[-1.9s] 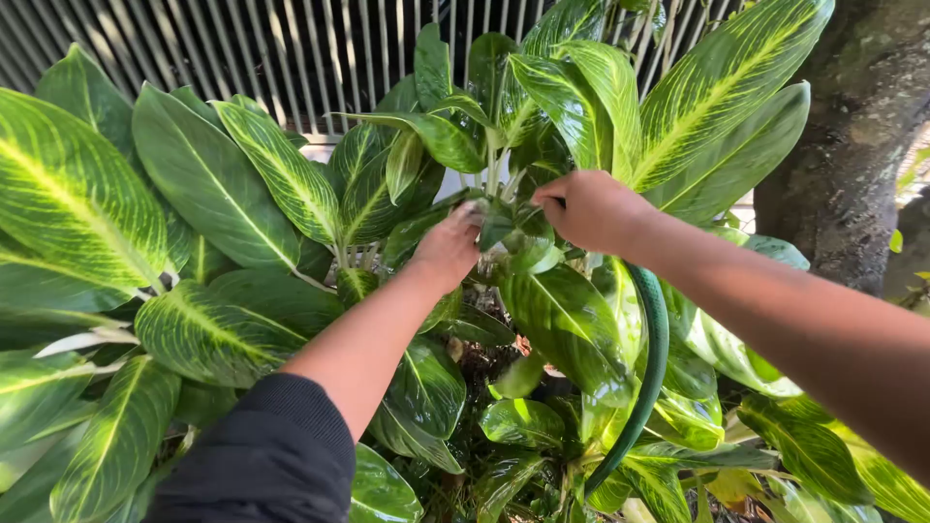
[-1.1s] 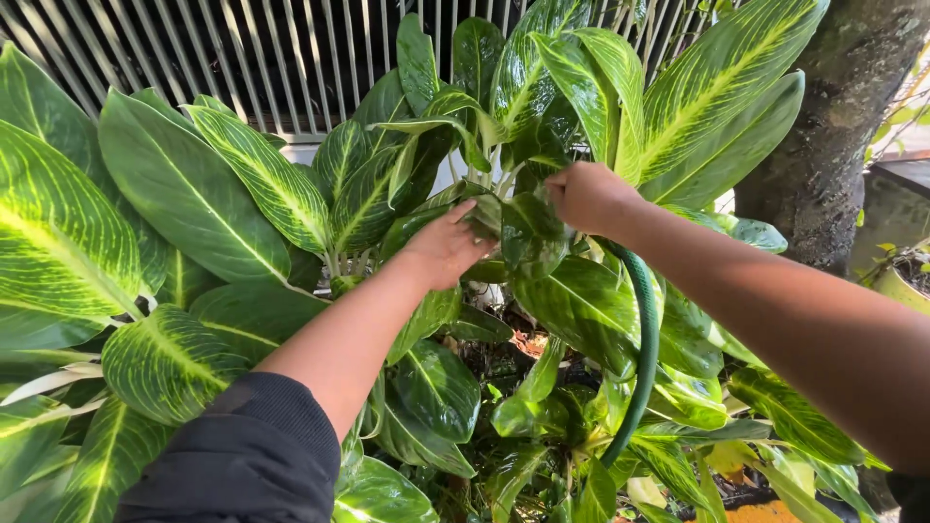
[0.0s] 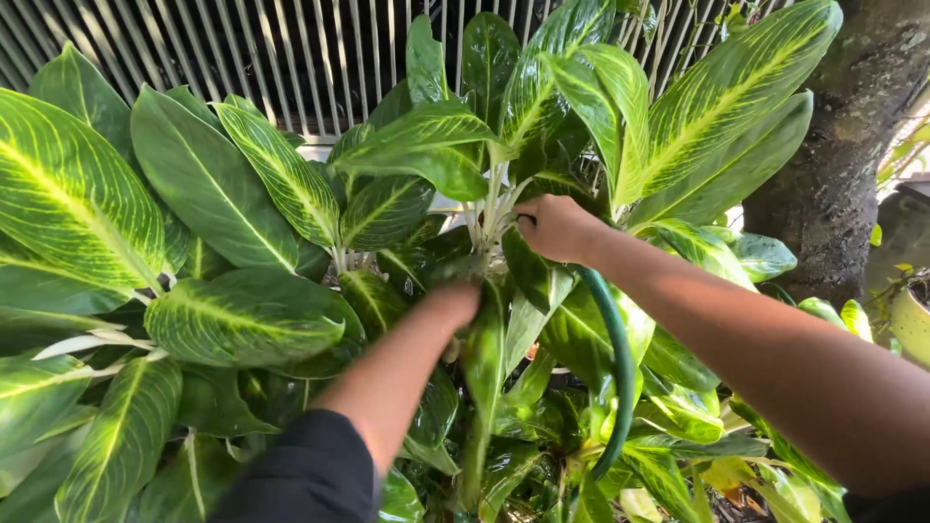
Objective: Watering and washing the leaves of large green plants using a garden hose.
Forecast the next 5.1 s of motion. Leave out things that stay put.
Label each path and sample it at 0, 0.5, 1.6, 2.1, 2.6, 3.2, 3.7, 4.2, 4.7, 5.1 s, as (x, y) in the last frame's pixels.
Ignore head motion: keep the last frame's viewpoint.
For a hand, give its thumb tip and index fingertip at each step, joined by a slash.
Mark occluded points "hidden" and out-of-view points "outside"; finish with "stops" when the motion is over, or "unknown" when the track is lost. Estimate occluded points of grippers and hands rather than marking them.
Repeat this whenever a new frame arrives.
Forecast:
green garden hose: (620, 346) (630, 372) (624, 434) (611, 436) (625, 433) (635, 443) (643, 475) outside outside outside
left hand: (473, 290)/(472, 288) (488, 299)/(491, 292) (489, 225)/(496, 239) (500, 257)/(498, 259) (535, 269)/(528, 264) (552, 283)/(537, 277) (547, 307)/(537, 321) (512, 393)/(538, 398) (513, 506)/(507, 479) outside
right hand: (521, 221)/(512, 212) (519, 256)/(519, 245) (525, 333)/(524, 329) (531, 331)/(534, 313) (524, 345)/(524, 348) (534, 341)/(531, 347) (525, 346)/(542, 366) (591, 500)/(587, 478) outside outside

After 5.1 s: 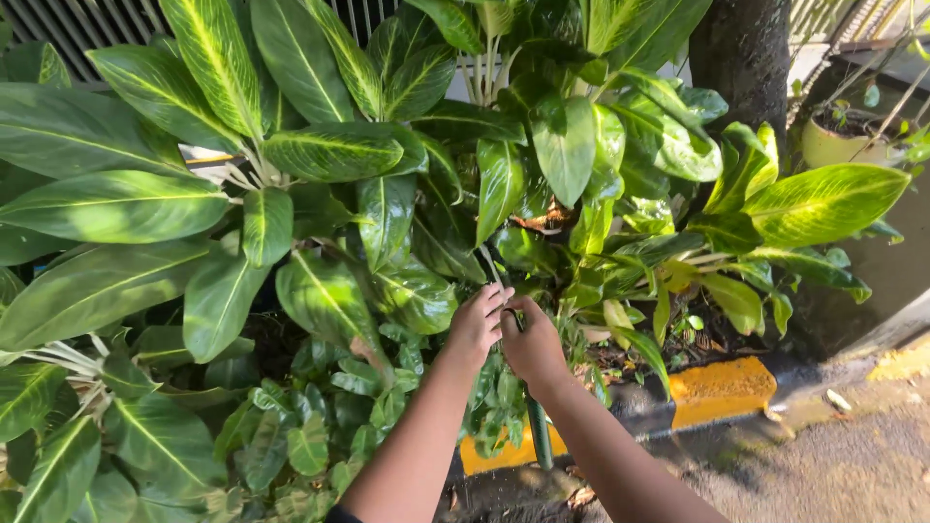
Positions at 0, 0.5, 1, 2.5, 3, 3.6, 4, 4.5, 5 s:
green garden hose: (538, 429) (524, 474) (529, 509) (573, 476) (572, 425) (526, 397) (519, 407) (591, 387) (608, 381)
left hand: (489, 287)/(503, 287) (481, 317)/(483, 308) (481, 348)/(492, 338) (461, 342)/(477, 328) (473, 331)/(480, 320) (456, 283)/(465, 276) (460, 304)/(473, 301) (493, 348)/(481, 345) (497, 349)/(514, 356)
right hand: (503, 316)/(505, 311) (499, 360)/(502, 356) (497, 394)/(503, 383) (535, 364)/(535, 360) (531, 322)/(528, 324) (503, 296)/(505, 297) (502, 308)/(501, 309) (524, 370)/(529, 369) (545, 395)/(540, 386)

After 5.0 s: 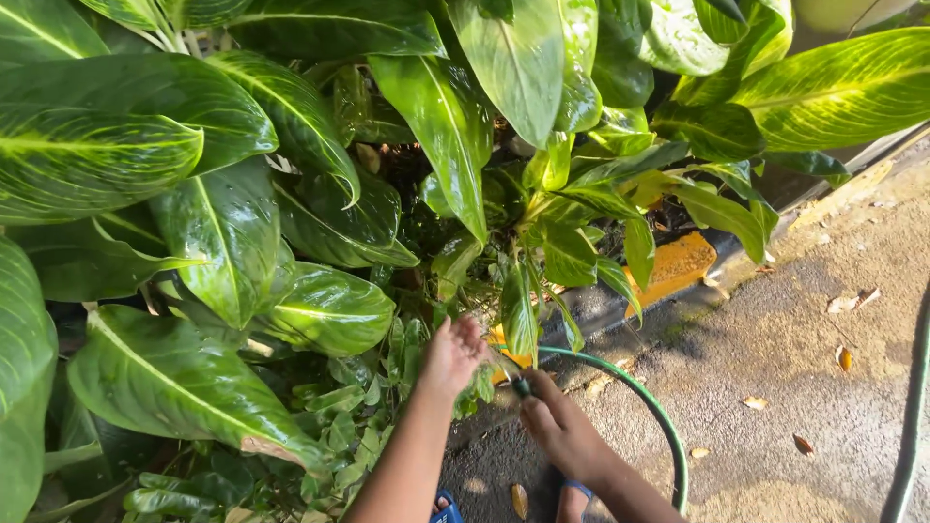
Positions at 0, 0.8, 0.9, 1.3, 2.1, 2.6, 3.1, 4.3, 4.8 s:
green garden hose: (603, 365) (478, 383) (484, 389) (492, 390) (516, 460) (535, 447) (607, 334) (611, 338) (599, 348)
left hand: (447, 316)/(468, 319) (464, 420)/(473, 447) (463, 422)/(470, 452) (489, 390)/(502, 415) (515, 416)/(521, 437) (442, 347)/(458, 351) (449, 335)/(418, 328) (396, 281)/(407, 267) (464, 335)/(427, 325)
right hand: (527, 401)/(516, 382) (502, 287)/(508, 322) (501, 290)/(503, 323) (490, 350)/(490, 334) (504, 356)/(502, 348) (506, 351)/(503, 346) (509, 333)/(502, 332) (484, 347)/(482, 343) (477, 348)/(473, 347)

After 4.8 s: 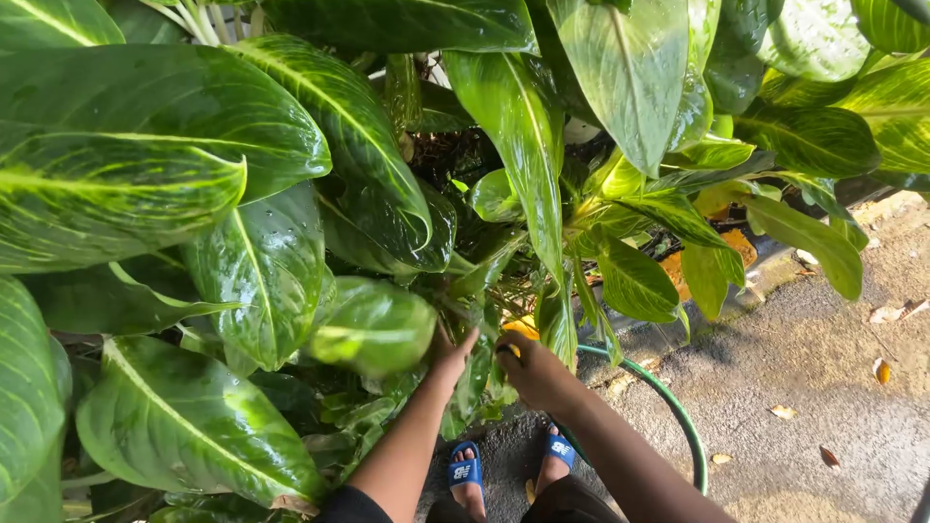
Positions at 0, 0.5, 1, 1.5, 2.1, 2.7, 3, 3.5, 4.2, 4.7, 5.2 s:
green garden hose: (632, 368) (630, 351) (615, 335) (606, 337) (618, 342) (559, 385) (620, 330) (561, 379) (551, 373) (554, 369) (555, 362)
left hand: (480, 330)/(441, 314) (460, 297)/(455, 287) (467, 323)/(456, 297) (500, 338)/(492, 310) (458, 290)/(427, 285) (498, 343)/(473, 322) (487, 339)/(477, 332) (476, 350)/(468, 346) (474, 349)/(470, 343) (474, 334)/(469, 331) (476, 347)/(469, 340)
right hand: (499, 356)/(494, 353) (514, 361)/(510, 360) (498, 346)/(494, 344) (500, 348)/(495, 343) (507, 336)/(505, 331) (494, 314)/(486, 317) (483, 319)/(479, 323) (494, 298)/(488, 302) (489, 295)/(484, 299) (486, 293)/(482, 298) (492, 283)/(487, 286)

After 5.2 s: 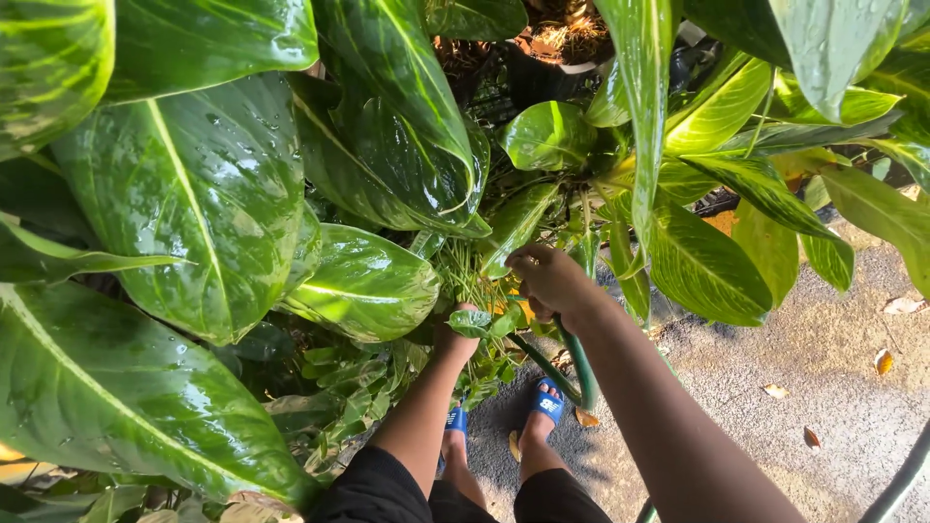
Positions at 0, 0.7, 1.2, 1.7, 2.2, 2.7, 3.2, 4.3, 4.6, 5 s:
green garden hose: (580, 363) (597, 339) (600, 346) (599, 338) (574, 339) (569, 338) (585, 334) (679, 352) (667, 340) (655, 354)
left hand: (480, 320)/(474, 312) (478, 337)/(476, 328) (480, 340)/(477, 331) (480, 340)/(478, 330) (481, 343)/(478, 333) (482, 345)/(479, 340) (465, 329)/(468, 282) (417, 177)/(443, 167) (434, 210)/(452, 208) (482, 190)/(512, 192)
right hand: (515, 264)/(507, 265) (527, 236)/(520, 243) (532, 248)/(524, 254) (529, 241)/(523, 247) (499, 242)/(489, 248) (493, 249)/(483, 251) (509, 240)/(499, 245) (542, 277)/(536, 261) (519, 247)/(514, 231) (511, 276)/(505, 245)

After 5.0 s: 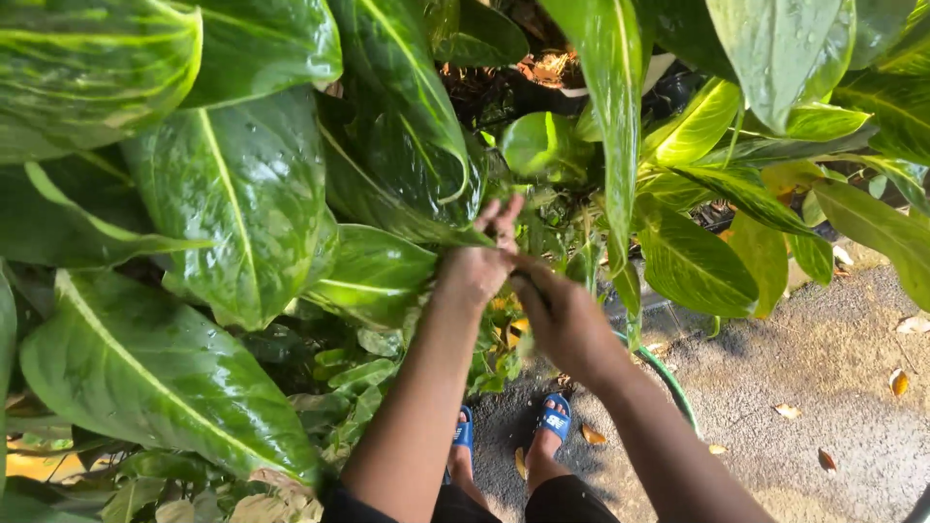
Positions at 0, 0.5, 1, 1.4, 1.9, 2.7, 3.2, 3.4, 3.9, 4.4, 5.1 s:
green garden hose: (654, 363) (633, 341) (661, 418) outside (838, 303) (610, 381) (567, 420) (585, 426) (584, 437) (578, 422) (576, 428)
left hand: (489, 208)/(518, 210) (449, 296)/(462, 299) (430, 186)/(460, 191) (456, 189)/(476, 197) outside (426, 264)/(388, 243) (492, 260)/(482, 278) (489, 253)/(489, 263) (486, 312)/(473, 318) (468, 233)/(482, 244) (501, 260)/(514, 277)
right hand: (516, 288)/(511, 259) (545, 347)/(549, 317) (648, 309)/(639, 234) (753, 247)/(694, 171) (830, 4)/outside (546, 262)/(536, 245) (522, 300)/(520, 271) (538, 302)/(532, 286) (538, 327)/(533, 309) (536, 320)/(535, 300) (539, 317)/(536, 299)

